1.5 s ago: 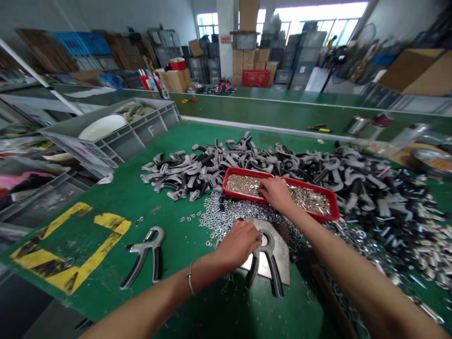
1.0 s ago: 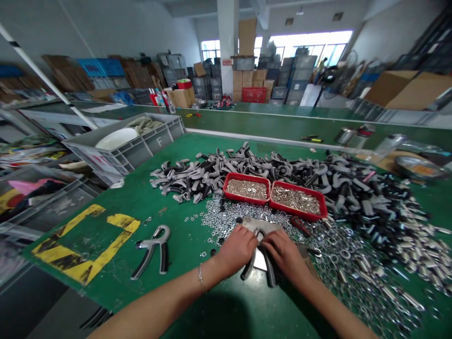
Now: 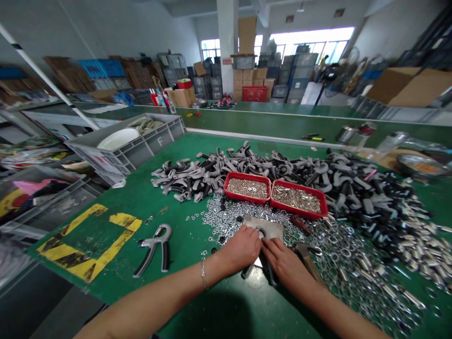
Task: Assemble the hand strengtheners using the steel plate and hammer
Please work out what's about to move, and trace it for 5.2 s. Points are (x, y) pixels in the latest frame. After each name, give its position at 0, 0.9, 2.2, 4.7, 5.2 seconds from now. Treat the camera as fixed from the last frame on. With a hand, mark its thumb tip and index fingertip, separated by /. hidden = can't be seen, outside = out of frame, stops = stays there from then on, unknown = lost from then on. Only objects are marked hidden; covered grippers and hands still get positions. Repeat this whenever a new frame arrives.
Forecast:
grey and black hand strengthener: (262, 250) (259, 247) (260, 248) (154, 243) (154, 243)
wooden-handled claw hammer: (311, 266) (317, 263) (309, 260) (306, 289) (310, 296)
left hand: (258, 244)/(257, 244) (245, 188)/(242, 183) (258, 224)/(257, 228) (174, 206)/(180, 204) unknown
right hand: (268, 253)/(257, 247) (322, 286)/(318, 276) (296, 267)/(293, 275) (305, 292)/(306, 306) (418, 299)/(417, 298)

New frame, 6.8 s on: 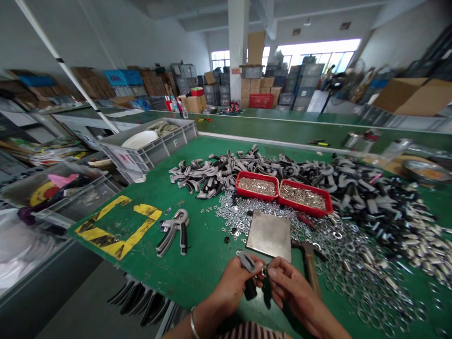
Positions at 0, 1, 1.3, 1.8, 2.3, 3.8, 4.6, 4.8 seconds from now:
grey and black handle with adjuster slot: (248, 269) (262, 254) (275, 294) (260, 248) (273, 257) hidden (272, 247) (273, 254)
steel coil spring: (266, 270) (277, 255) (277, 274) (263, 233) (266, 241) hidden (261, 231) (262, 235)
left hand: (262, 263)/(261, 265) (268, 261)/(262, 246) (287, 309)/(287, 291) (272, 240)/(267, 246) (277, 246)/(274, 241) unknown
right hand: (271, 269)/(271, 276) (281, 257)/(281, 254) (283, 268)/(281, 270) (329, 283)/(326, 284) (286, 253)/(279, 257) unknown

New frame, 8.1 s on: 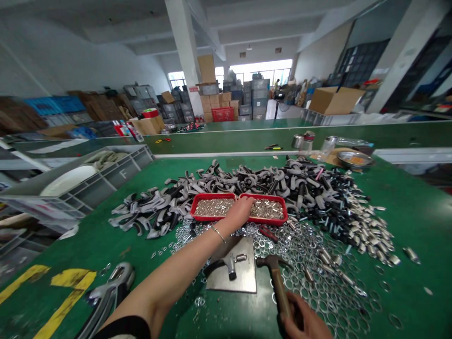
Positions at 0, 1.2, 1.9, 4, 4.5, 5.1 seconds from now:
wooden-handled claw hammer: (279, 289) (249, 265) (266, 262) (282, 282) stops
grey and black handle with adjuster slot: (222, 265) (231, 265) (228, 268) hidden outside (239, 334)
grey and black hooked handle: hidden hidden hidden (204, 313) (221, 319) (226, 302)
steel coil spring: (241, 258) hidden (241, 266) hidden (237, 294) (241, 299)
left hand: (247, 207)/(252, 206) (234, 282)/(226, 239) (233, 270)/(226, 231) (192, 311)/(204, 312) (211, 308)/(224, 316) (223, 322)/(224, 306)
right hand: (284, 313)/(280, 298) (259, 272)/(260, 277) (271, 263)/(268, 262) unknown

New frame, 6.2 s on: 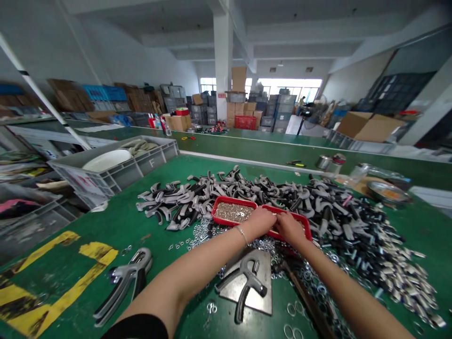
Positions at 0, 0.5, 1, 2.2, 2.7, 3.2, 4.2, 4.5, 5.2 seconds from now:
wooden-handled claw hammer: (304, 297) (304, 297) (304, 297) (304, 297) (296, 274) (307, 303) (316, 320) stops
grey and black handle with adjuster slot: (246, 290) (246, 290) (246, 290) (246, 291) (255, 284) (254, 273) (241, 277) (239, 289) (238, 288)
grey and black hooked handle: (237, 271) (237, 271) (237, 271) (250, 265) (248, 261) (248, 264) (258, 296) (256, 287) (255, 287)
steel coil spring: (255, 267) (255, 267) (255, 267) (254, 265) (255, 266) (256, 259) (248, 264) stops
small red-handled tool: (289, 258) (289, 258) (289, 258) (289, 258) (289, 258) (289, 258) (268, 249) (273, 246) hidden
left hand: (271, 222)/(269, 224) (271, 220)/(269, 223) (255, 247)/(259, 245) (246, 264)/(245, 269) (256, 301)/(253, 276) (248, 284)/(249, 255) (242, 284)/(238, 270) (236, 259)/(235, 250) (226, 210)/(226, 212)
right hand: (275, 222)/(276, 223) (276, 222)/(275, 222) (281, 230)/(281, 231) (274, 262)/(276, 261) (296, 285)/(295, 279) (304, 294)/(306, 311) (257, 256)/(259, 259) (270, 258)/(274, 262) (246, 217)/(247, 217)

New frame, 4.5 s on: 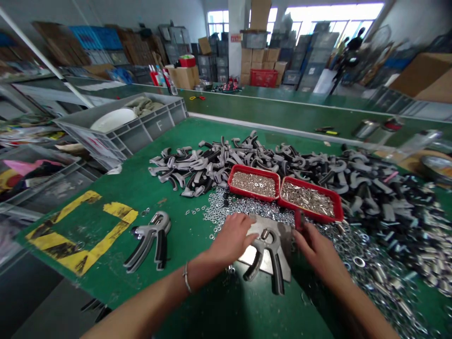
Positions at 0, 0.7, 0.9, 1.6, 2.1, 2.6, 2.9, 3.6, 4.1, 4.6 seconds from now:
wooden-handled claw hammer: (335, 292) (335, 292) (335, 292) (335, 292) (335, 292) (335, 292) (335, 292) (330, 295) (329, 297) (341, 315)
grey and black handle with adjuster slot: (257, 257) (255, 256) (255, 256) (256, 258) (256, 270) (259, 278) (258, 280) (253, 277) (254, 274) (251, 283)
grey and black hooked handle: (276, 259) (275, 259) (275, 259) (275, 268) (276, 281) (281, 286) (280, 274) (277, 276) (278, 278) (278, 283)
steel coil spring: (265, 234) (264, 236) (264, 236) (265, 236) hidden hidden hidden (263, 245) (263, 244) (264, 241)
small red-handled tool: (297, 222) hidden hidden (314, 235) stops
left hand: (257, 232)/(255, 223) (244, 181)/(244, 183) (248, 180)/(247, 182) (259, 239)/(260, 242) (269, 253)/(265, 251) (270, 260)/(268, 258) (271, 260)/(266, 259) (257, 273)/(268, 261) (267, 257)/(264, 258) (275, 272)/(269, 265)
right hand: (295, 235)/(298, 239) (266, 190)/(268, 190) (265, 188)/(266, 188) (272, 248)/(269, 250) (274, 261)/(269, 261) (283, 273)/(269, 262) (306, 286)/(287, 263) (343, 329)/(336, 302) (344, 329)/(334, 301) (354, 329)/(336, 315)

